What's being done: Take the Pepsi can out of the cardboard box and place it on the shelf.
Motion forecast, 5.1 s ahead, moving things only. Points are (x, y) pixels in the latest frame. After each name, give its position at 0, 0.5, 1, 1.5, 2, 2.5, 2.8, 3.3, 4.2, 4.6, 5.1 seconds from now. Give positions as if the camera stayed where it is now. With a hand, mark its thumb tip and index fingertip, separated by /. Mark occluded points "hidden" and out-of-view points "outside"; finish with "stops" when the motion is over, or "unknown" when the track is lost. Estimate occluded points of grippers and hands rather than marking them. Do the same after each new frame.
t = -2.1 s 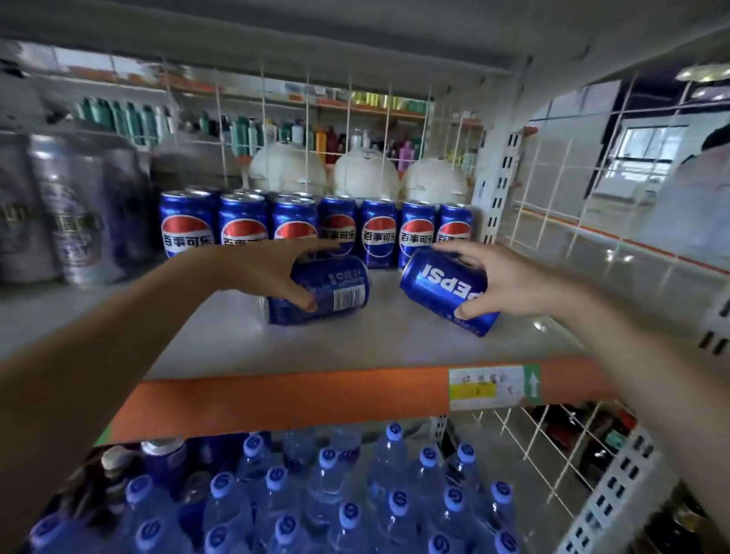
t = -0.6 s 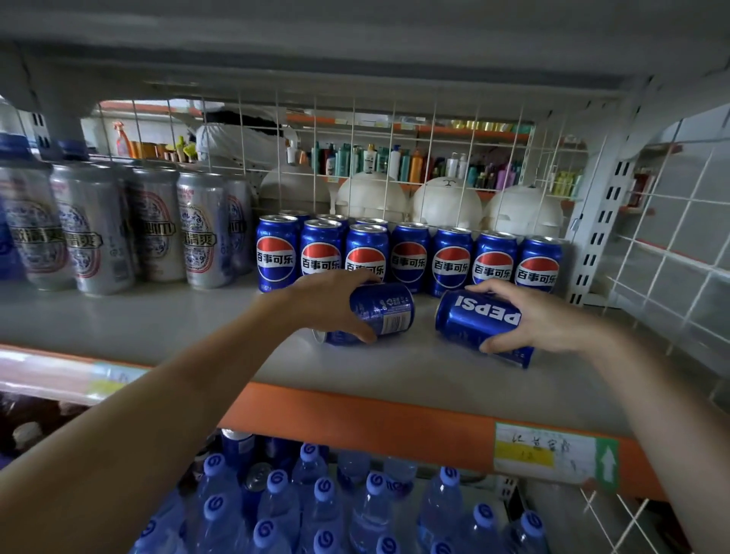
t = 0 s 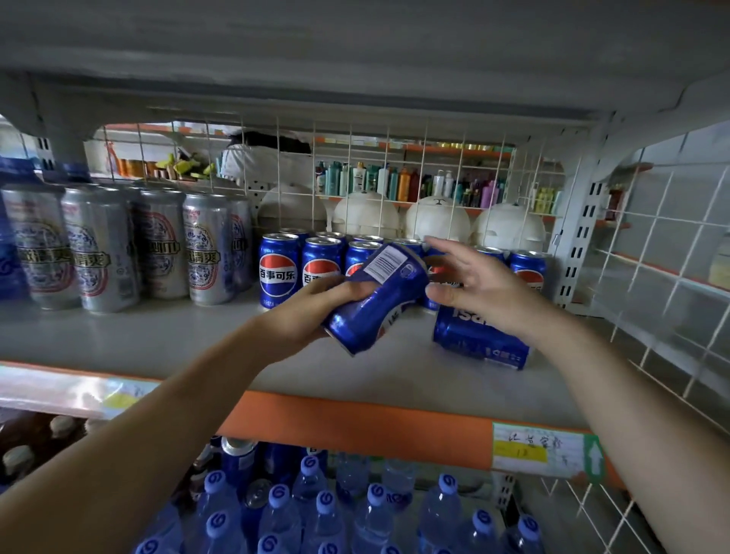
blue Pepsi can: (376, 297) (393, 288) (391, 273) (388, 276) (408, 259) (409, 291) (407, 296) (411, 299) (411, 299) (417, 291) (410, 287)
left hand: (377, 294)/(381, 284) (380, 279)/(393, 281) (380, 285)/(364, 251) (380, 261)/(380, 230) (404, 243)/(375, 219) (423, 251)/(401, 246) (419, 261)/(395, 246) (430, 277)/(408, 255) (417, 301)/(434, 252) (422, 292)/(433, 251) (413, 287)/(419, 242)
right hand: (426, 291)/(416, 233) (404, 246)/(405, 240) (418, 241)/(411, 256) (387, 335)/(388, 256) (391, 299)/(401, 268) (393, 329)/(409, 293) (427, 367)/(449, 303) (431, 373)/(445, 353) (430, 375)/(441, 346) (430, 376)/(441, 354) (430, 375)/(441, 358)

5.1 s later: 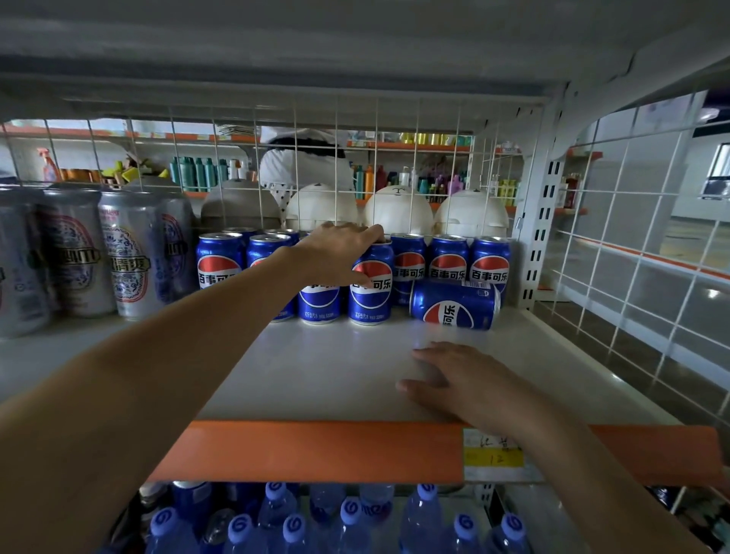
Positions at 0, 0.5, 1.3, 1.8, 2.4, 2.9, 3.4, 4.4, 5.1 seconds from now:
blue Pepsi can: (454, 305) (454, 305) (454, 305) (454, 305) (451, 302) (441, 292) (371, 295) (343, 300) (431, 277)
left hand: (373, 281)/(377, 233) (387, 277)/(398, 236) (386, 275)/(392, 227) (389, 373)/(397, 336) (389, 375)/(396, 342) (385, 349)/(391, 326) (342, 258)/(351, 251) (354, 257)/(342, 255) (381, 362)/(375, 310)
right hand: (392, 378)/(405, 357) (393, 380)/(407, 355) (395, 377)/(407, 345) (415, 343)/(425, 310) (439, 322)/(443, 266) (432, 309)/(444, 261) (369, 307)/(379, 282) (344, 349)/(359, 287) (413, 311)/(435, 265)

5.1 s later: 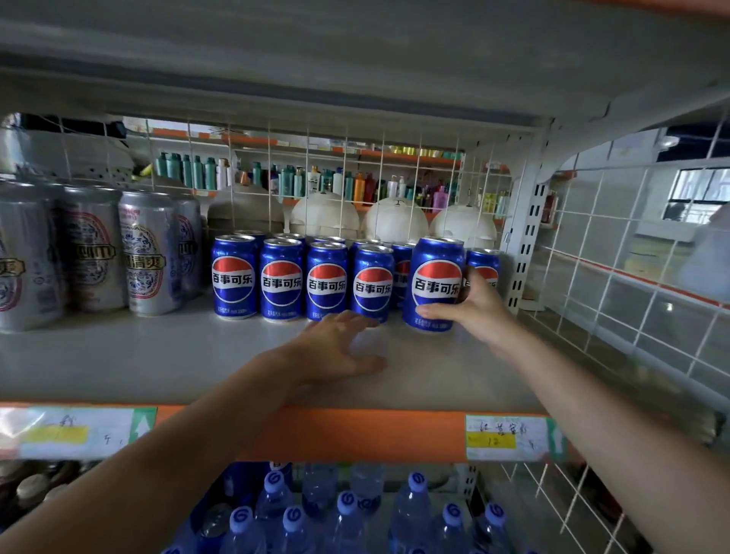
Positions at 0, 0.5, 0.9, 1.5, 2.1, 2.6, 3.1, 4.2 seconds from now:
blue Pepsi can: (435, 284) (421, 295) (416, 290) (415, 288) stops
left hand: (388, 359)/(380, 312) (386, 370)/(380, 335) (386, 369)/(382, 336) (389, 369)/(384, 336) (388, 370)/(383, 337) (394, 363)/(391, 322) (507, 357)/(496, 298) outside
right hand: (415, 315)/(435, 273) (407, 323)/(425, 279) (396, 316)/(427, 279) (401, 313)/(426, 286) (401, 320)/(428, 289) (427, 316)/(458, 277) (526, 360)/(549, 303) outside

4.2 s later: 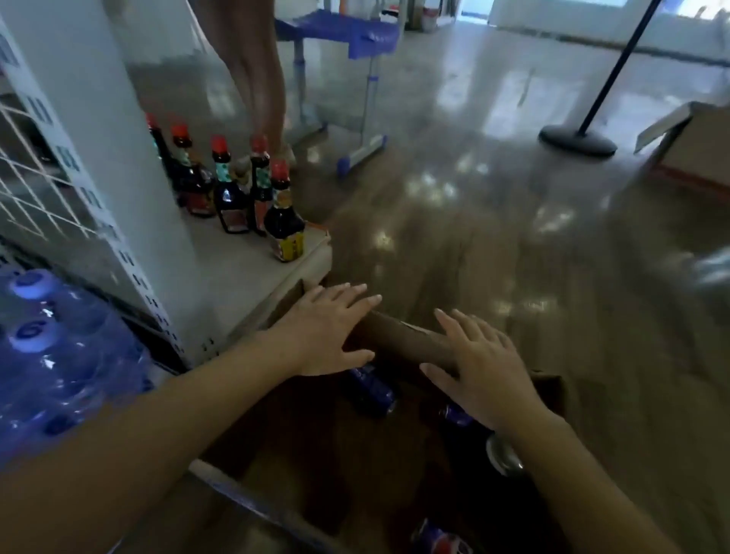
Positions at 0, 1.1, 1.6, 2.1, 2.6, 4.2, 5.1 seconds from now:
blue Pepsi can: (372, 387) (372, 391) (351, 397) (263, 283) outside hidden hidden
blue Pepsi can: (502, 459) (487, 451) (449, 420) (363, 293) hidden hidden hidden
left hand: (377, 349)/(384, 287) (370, 407)/(397, 379) (347, 419)/(377, 372) (277, 321)/(308, 236) outside unknown
right hand: (418, 358)/(434, 298) (480, 462)/(479, 421) (433, 441)/(436, 382) (362, 324)/(368, 243) (141, 6)/outside unknown

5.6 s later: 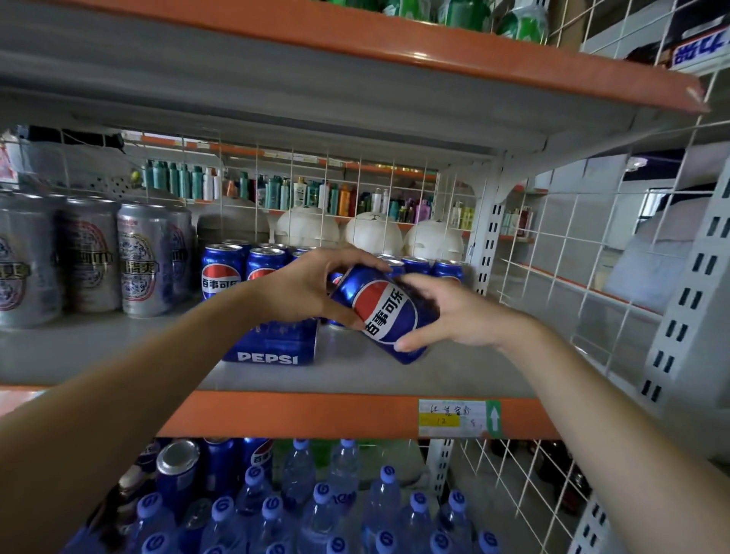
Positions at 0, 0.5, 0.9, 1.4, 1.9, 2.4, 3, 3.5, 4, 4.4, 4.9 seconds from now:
blue Pepsi can: (386, 313) (429, 306) (441, 314) (444, 327) (453, 315) (447, 305) (428, 303) (425, 300) (424, 301) (432, 304) (432, 304)
left hand: (362, 326)/(390, 269) (401, 289)/(385, 213) (426, 281)/(423, 273) (414, 282)/(417, 280) (419, 289)/(382, 252) (416, 385)/(407, 354) (416, 386)/(409, 357) (415, 385)/(408, 357) (415, 384)/(410, 359) (407, 385)/(405, 347) (306, 345)/(309, 297)
right hand: (389, 349)/(384, 285) (392, 337)/(407, 289) (393, 341)/(413, 292) (394, 350)/(418, 296) (409, 332)/(436, 292) (427, 326)/(449, 298) (413, 322)/(442, 288) (411, 319)/(438, 287) (409, 318)/(437, 289) (402, 334)/(426, 293) (364, 361)/(374, 329)

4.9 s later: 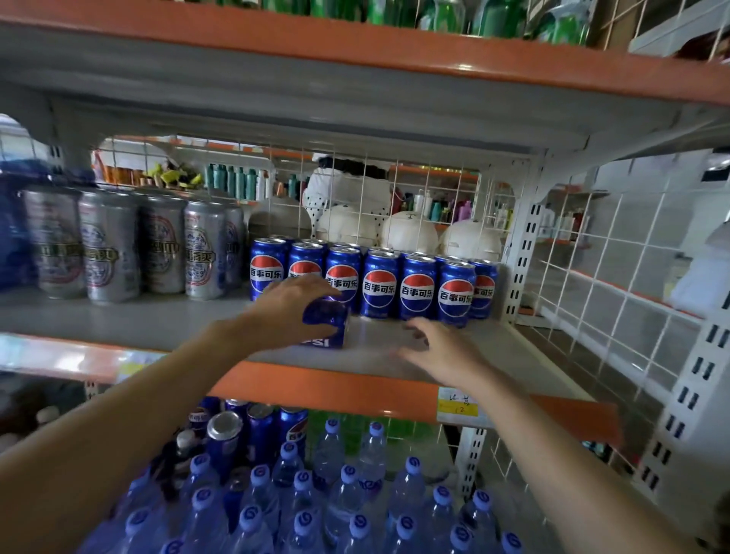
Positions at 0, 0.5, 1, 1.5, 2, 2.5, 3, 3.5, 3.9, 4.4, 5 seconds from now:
blue Pepsi can: (303, 322) (303, 319) (352, 303) (391, 316) (413, 307) (411, 308) (420, 307) (423, 305) (433, 304) (483, 312) (504, 328)
left hand: (337, 330)/(342, 287) (305, 343)/(315, 294) (355, 318)/(352, 294) (392, 322)/(392, 308) (429, 349)/(405, 288) (415, 340)/(407, 302) (416, 339)/(406, 304) (428, 349)/(419, 314) (431, 345)/(431, 312) (441, 328)/(443, 307) (437, 372)/(423, 343)
right hand: (390, 349)/(402, 320) (383, 352)/(392, 331) (385, 328)/(406, 288) (400, 291)/(407, 259) (402, 255)/(426, 252) (424, 272)/(426, 249) (424, 277)/(429, 264) (436, 268)/(433, 259) (437, 311)/(445, 274) (474, 326)/(496, 287) (497, 349)/(511, 299)

